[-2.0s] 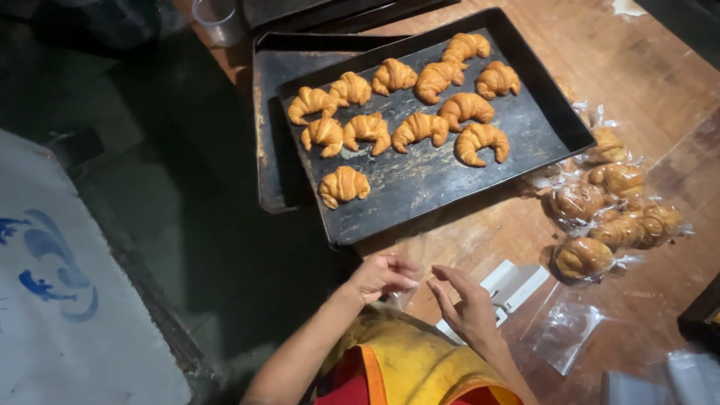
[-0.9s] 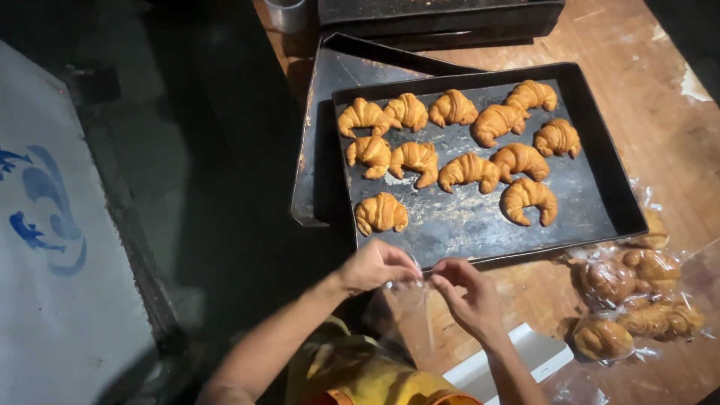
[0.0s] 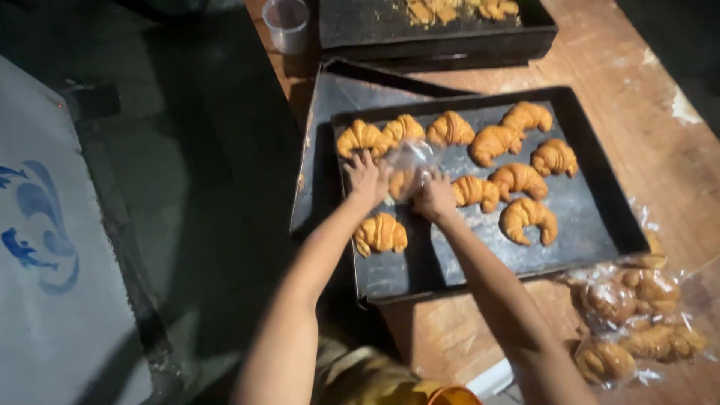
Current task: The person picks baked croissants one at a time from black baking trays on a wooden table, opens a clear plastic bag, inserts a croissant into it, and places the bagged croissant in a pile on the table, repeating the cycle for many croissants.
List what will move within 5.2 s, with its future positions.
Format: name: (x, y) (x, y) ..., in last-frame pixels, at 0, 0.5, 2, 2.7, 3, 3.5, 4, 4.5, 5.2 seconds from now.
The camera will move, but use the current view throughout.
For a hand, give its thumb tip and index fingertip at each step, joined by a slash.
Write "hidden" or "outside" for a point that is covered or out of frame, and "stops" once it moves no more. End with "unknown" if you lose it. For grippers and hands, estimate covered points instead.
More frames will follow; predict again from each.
clear plastic bag: (412, 165) (435, 198) (597, 402) outside outside (598, 396) outside outside outside
golden croissant: (415, 216) (459, 259) outside outside outside (595, 396) (586, 391) (562, 398) outside
golden croissant: (402, 183) (535, 298) outside outside outside outside outside outside outside
left hand: (389, 171)/(382, 161) (455, 240)/(479, 241) (594, 370)/(596, 362) outside outside outside outside (573, 399)/(581, 383) (530, 384)/(539, 398)
right hand: (415, 198)/(420, 171) (526, 318)/(569, 286) outside outside outside outside outside outside outside

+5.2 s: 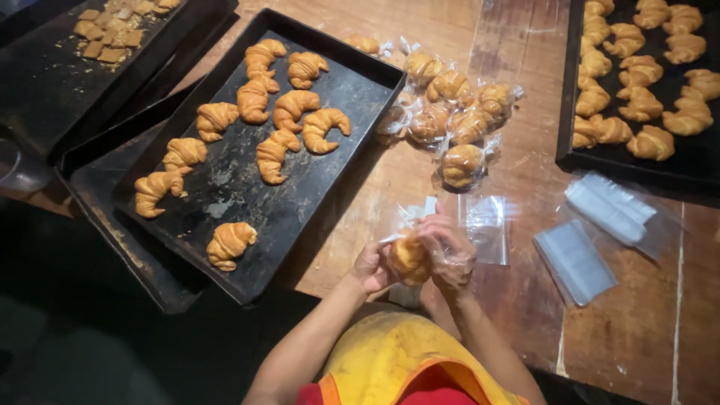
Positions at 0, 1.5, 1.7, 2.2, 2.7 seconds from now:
clear plastic bag: (414, 250) (383, 323) (381, 328) (372, 278) (368, 237)
golden croissant: (407, 259) (381, 326) (378, 330) (369, 273) (366, 235)
golden croissant: (414, 259) (386, 332) (384, 336) hidden hidden
left hand: (392, 236)/(415, 236) (422, 328)/(428, 318) (424, 328)/(410, 314) (407, 311)/(417, 294) (403, 254)/(408, 243)
right hand: (420, 235)/(424, 230) (433, 309)/(403, 278) (440, 314)/(421, 291) (429, 296)/(425, 314) (426, 252)/(421, 262)

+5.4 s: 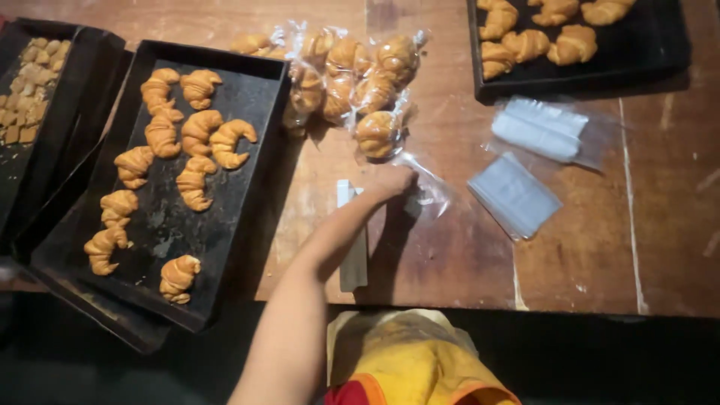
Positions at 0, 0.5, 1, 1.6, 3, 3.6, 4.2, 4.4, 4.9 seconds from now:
clear plastic bag: (425, 189) (320, 158) (210, 215) (195, 310) (117, 165) (168, 121) (163, 185) (109, 195) (162, 254)
golden croissant: (199, 87) (199, 87) (199, 87) (199, 87) (199, 87) (200, 111) (277, 190) (255, 195) (247, 251)
golden croissant: (193, 181) (193, 181) (193, 181) (193, 181) (193, 181) (193, 181) (184, 188) (196, 210) (240, 236)
left hand: (411, 185)/(409, 181) (318, 124)/(331, 145) (208, 223)/(216, 213) (219, 360)/(228, 303) (131, 184)/(136, 205) (189, 144)/(190, 139) (179, 196)/(183, 193) (158, 206)/(180, 188) (224, 258)/(243, 236)

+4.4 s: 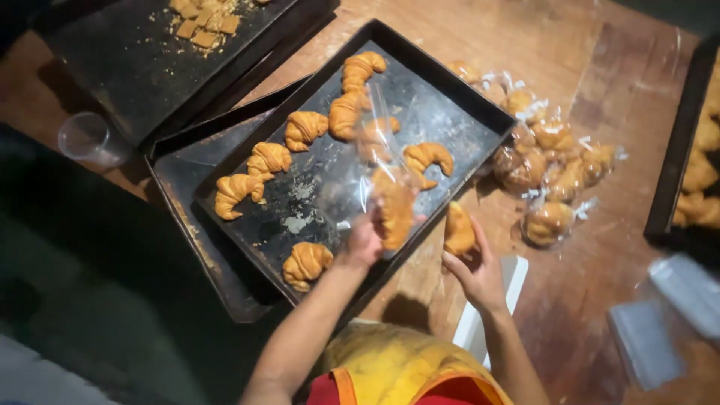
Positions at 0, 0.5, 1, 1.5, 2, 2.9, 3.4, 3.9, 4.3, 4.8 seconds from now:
clear plastic bag: (366, 169) (401, 251) (455, 289) (507, 308) (530, 337) (553, 364) (517, 342) (494, 356) (486, 360) (478, 353)
golden croissant: (458, 230) (464, 298) (536, 312) (615, 360) (538, 368) (547, 360) (510, 337) (486, 350) (474, 358) (466, 349)
golden croissant: (393, 208) (430, 257) (514, 290) (583, 335) (504, 348) (520, 333) (481, 311) (461, 320) (442, 327) (431, 328)
left hand: (379, 194)/(401, 186) (430, 285)/(452, 273) (426, 304)/(421, 301) (430, 300)/(427, 298) (514, 338)/(513, 332) outside outside (506, 384)/(499, 352) (472, 376)/(477, 331) (452, 371)/(468, 339)
right hand: (447, 253)/(464, 215) (449, 352)/(505, 304) (548, 351)/(542, 319) outside/(620, 387) outside/(563, 359) (539, 382)/(594, 370) (524, 353)/(521, 327) (504, 359)/(504, 334) (540, 351)/(526, 339) (561, 366)/(544, 329)

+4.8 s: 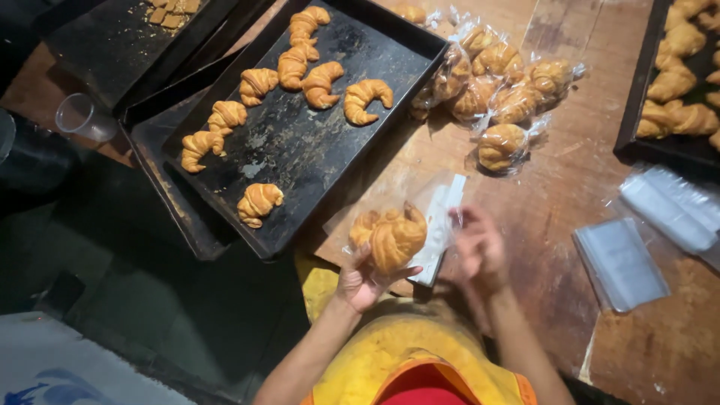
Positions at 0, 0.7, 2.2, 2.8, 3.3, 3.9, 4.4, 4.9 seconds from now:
clear plastic bag: (396, 231) (386, 254) (368, 296) (387, 295) (391, 217) (398, 210) (486, 55) hidden
golden croissant: (397, 240) (384, 235) (366, 297) (383, 299) hidden hidden hidden hidden
golden croissant: (369, 231) hidden hidden hidden (381, 207) (397, 206) hidden hidden
bagged croissants: (502, 147) (502, 147) (502, 147) (502, 147) (502, 147) (502, 147) (502, 147) (546, 90)
bagged croissants: (475, 100) (475, 100) (475, 100) (475, 100) (475, 100) (475, 100) (475, 100) (515, 34)
bagged croissants: (515, 104) (515, 104) (515, 104) (515, 104) (515, 104) (515, 104) (515, 104) (575, 36)
bagged croissants: (550, 78) (550, 78) (550, 78) (550, 78) (550, 78) (550, 78) (550, 78) (622, 15)
bagged croissants: (497, 62) (497, 62) (497, 62) (497, 62) (497, 62) (497, 62) (497, 62) outside
bagged croissants: (477, 42) (477, 42) (477, 42) (477, 42) (477, 42) (477, 42) (477, 42) outside
left hand: (366, 244)/(391, 225) (383, 259)/(384, 242) (407, 299)/(414, 291) (423, 288)/(419, 296) (426, 258)/(427, 250) (426, 229)/(426, 224) (463, 120)/(471, 85) (506, 104)/(531, 78)
right hand: (471, 228)/(464, 205) (393, 255)/(393, 250) (427, 282)/(405, 266) (432, 282)/(432, 263) (451, 244)/(443, 246) (450, 233)/(442, 243) (545, 259)/(553, 252) (560, 251)/(576, 241)

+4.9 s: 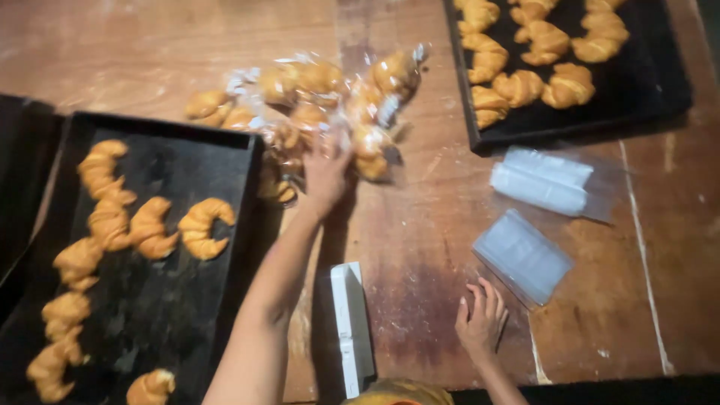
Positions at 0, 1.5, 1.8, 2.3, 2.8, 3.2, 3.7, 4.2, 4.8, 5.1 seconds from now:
bunch of clear plastic bags: (554, 185) (509, 201) (474, 221) (470, 222) (351, 331) (337, 335) (332, 341) (343, 333) (304, 319) (304, 319)
clear plastic bag: hidden hidden hidden hidden hidden (308, 355) (308, 381) (320, 378) outside (75, 366)
bagged croissants: (374, 152) (321, 144) stops
bagged croissants: (312, 119) (216, 137) stops
bagged croissants: (367, 101) (299, 108) stops
bagged croissants: (395, 73) (338, 108) stops
bagged croissants: (318, 79) (242, 97) stops
bagged croissants: (278, 83) (164, 121) stops
left hand: (347, 173)/(355, 143) outside outside outside (316, 375)/(300, 343) (289, 376)/(285, 347) outside/(286, 400) outside outside (84, 400)/(109, 392)
right hand: (463, 300)/(471, 285) (513, 229)/(510, 230) (480, 247)/(482, 244) (485, 241)/(486, 238) (337, 361)/(339, 358) (319, 390)/(320, 389) (314, 375)/(312, 367) (345, 330)/(345, 338) outside (182, 324)/(176, 315)

